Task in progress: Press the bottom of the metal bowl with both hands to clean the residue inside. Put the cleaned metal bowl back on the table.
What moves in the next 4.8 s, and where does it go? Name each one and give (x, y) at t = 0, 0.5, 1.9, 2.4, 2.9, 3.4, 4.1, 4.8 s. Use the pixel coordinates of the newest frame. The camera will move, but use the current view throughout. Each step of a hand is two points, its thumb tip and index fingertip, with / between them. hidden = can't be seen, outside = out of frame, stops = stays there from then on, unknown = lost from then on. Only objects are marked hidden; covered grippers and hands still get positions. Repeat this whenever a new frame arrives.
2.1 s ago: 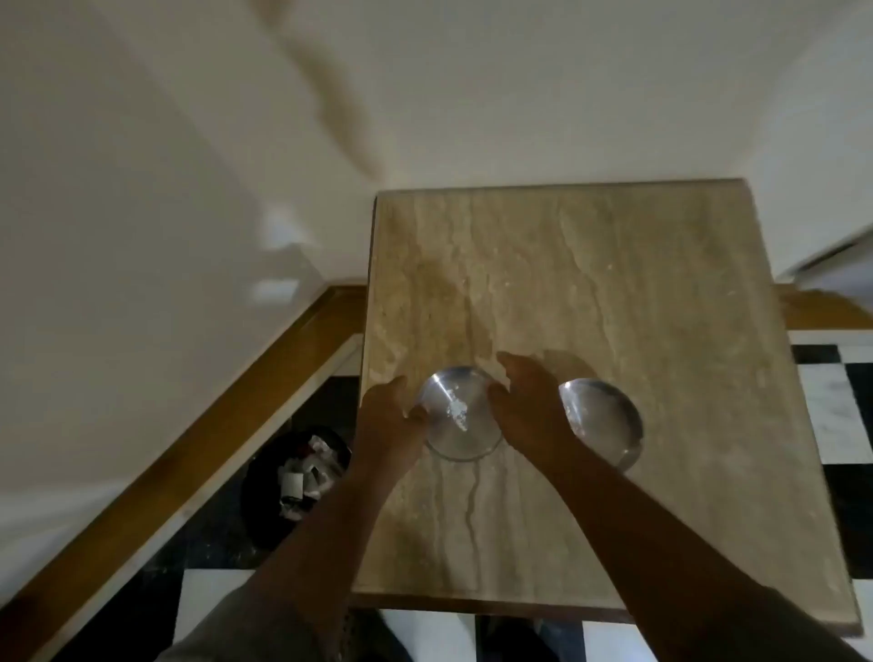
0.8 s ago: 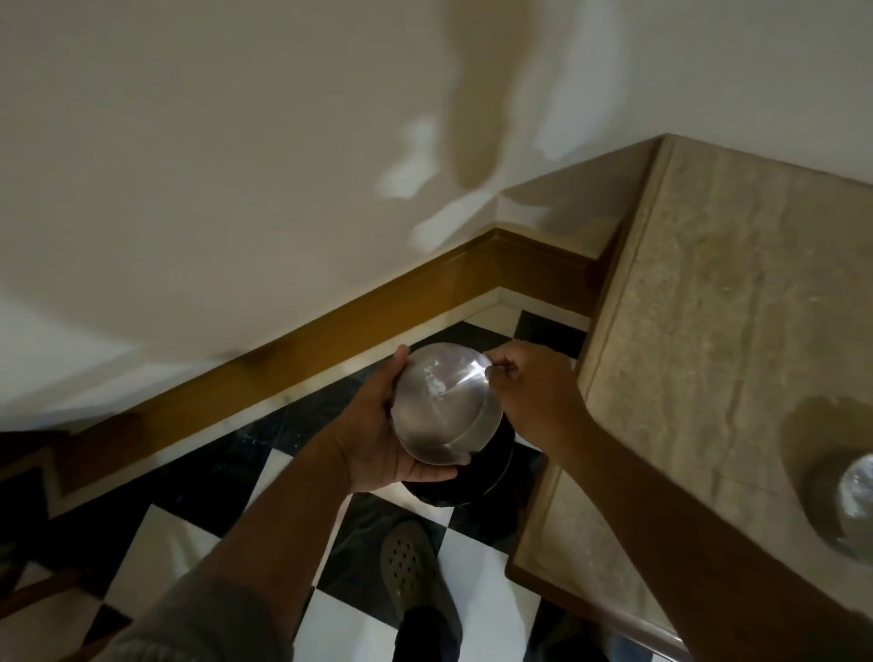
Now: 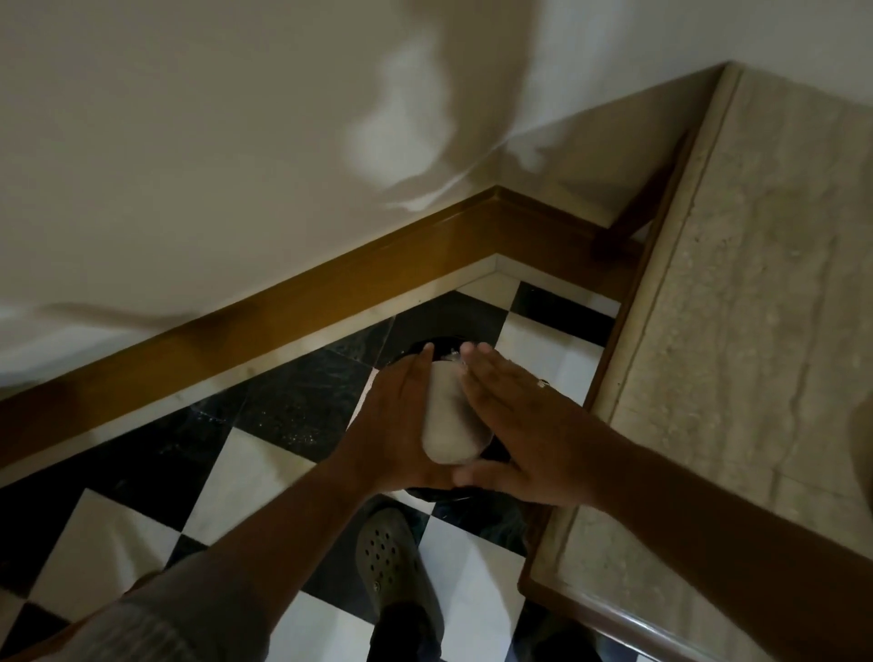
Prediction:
round metal bowl: (453, 412) (444, 405) (430, 388) (430, 394) (443, 406) (441, 401) (606, 403) (783, 451)
left hand: (473, 474)/(428, 353) (448, 466)/(443, 352) (424, 442)/(442, 336) (426, 454)/(442, 346) (444, 465)/(443, 356) (418, 376)/(411, 348) (529, 370)/(548, 353) (728, 410)/(741, 410)
right hand: (457, 466)/(460, 363) (474, 519)/(451, 391) (449, 534)/(422, 402) (451, 537)/(428, 401) (464, 517)/(442, 417) (466, 428)/(470, 394) (685, 408)/(655, 433) (841, 482)/(810, 477)

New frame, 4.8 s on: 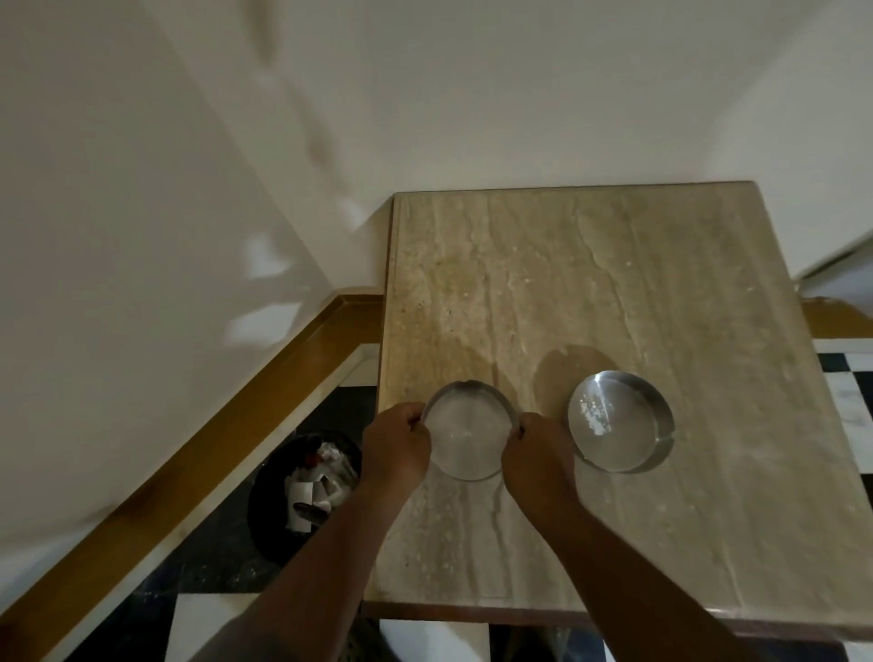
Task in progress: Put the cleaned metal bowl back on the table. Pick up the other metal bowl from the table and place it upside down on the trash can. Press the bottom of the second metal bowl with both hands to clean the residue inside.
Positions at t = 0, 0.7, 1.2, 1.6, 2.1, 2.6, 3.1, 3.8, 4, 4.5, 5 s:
round metal bowl: (621, 422) (621, 422) (603, 422) (565, 412) (327, 438) (273, 488) (272, 482) (300, 493) stops
left hand: (422, 420)/(438, 414) (586, 394)/(567, 369) (594, 397)/(610, 401) (544, 382)/(544, 384) (241, 426)/(256, 430) (183, 483)/(212, 488) (194, 480)/(258, 474) (287, 545)/(261, 448) (301, 541)/(275, 448) (287, 547)/(273, 449) (286, 548)/(269, 452)
right hand: (522, 432)/(514, 436) (701, 403)/(700, 399) (673, 420)/(661, 431) (642, 405)/(638, 420) (361, 413)/(368, 427) (267, 456)/(278, 460) (282, 459)/(272, 437) (299, 510)/(297, 468) (279, 531)/(282, 454) (295, 591)/(283, 499) (299, 604)/(276, 513)

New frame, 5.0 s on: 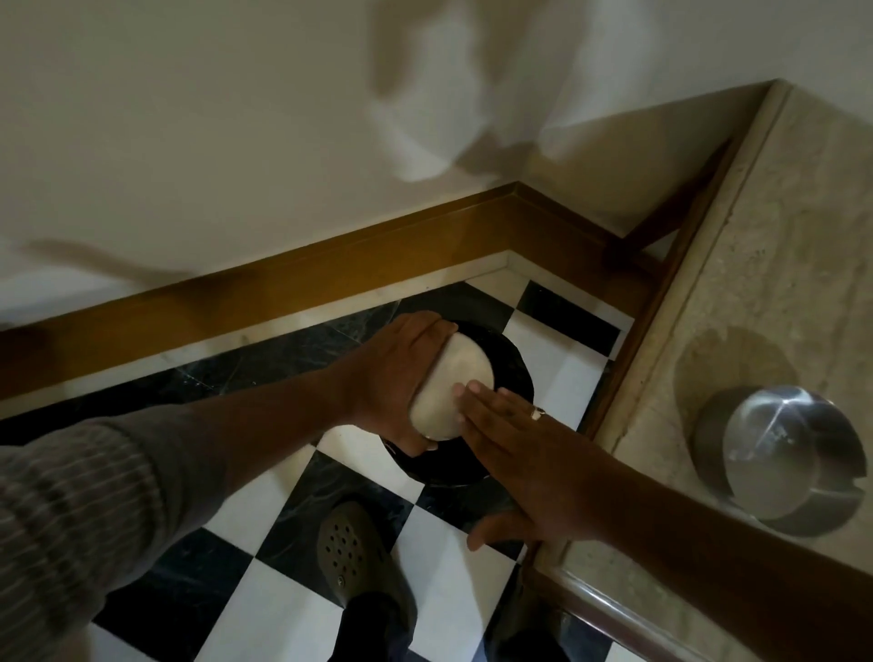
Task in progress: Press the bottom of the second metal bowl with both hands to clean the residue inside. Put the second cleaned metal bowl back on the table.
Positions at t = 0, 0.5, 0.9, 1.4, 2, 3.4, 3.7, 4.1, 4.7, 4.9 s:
round metal bowl: (452, 388) (454, 399) (460, 398) (458, 404) (460, 407) (462, 409) (460, 401) (590, 376) outside outside
left hand: (436, 449)/(450, 326) (441, 460)/(459, 340) (452, 459)/(465, 335) (448, 466)/(458, 342) (458, 469)/(458, 344) (454, 477)/(459, 349) (463, 464)/(462, 327) (514, 312)/(537, 319) outside outside
right hand: (466, 537)/(454, 407) (455, 524)/(453, 395) (446, 522)/(461, 401) (454, 550)/(459, 407) (461, 527)/(458, 403) (468, 518)/(454, 418) (472, 460)/(462, 402) (660, 407)/(635, 388) outside outside

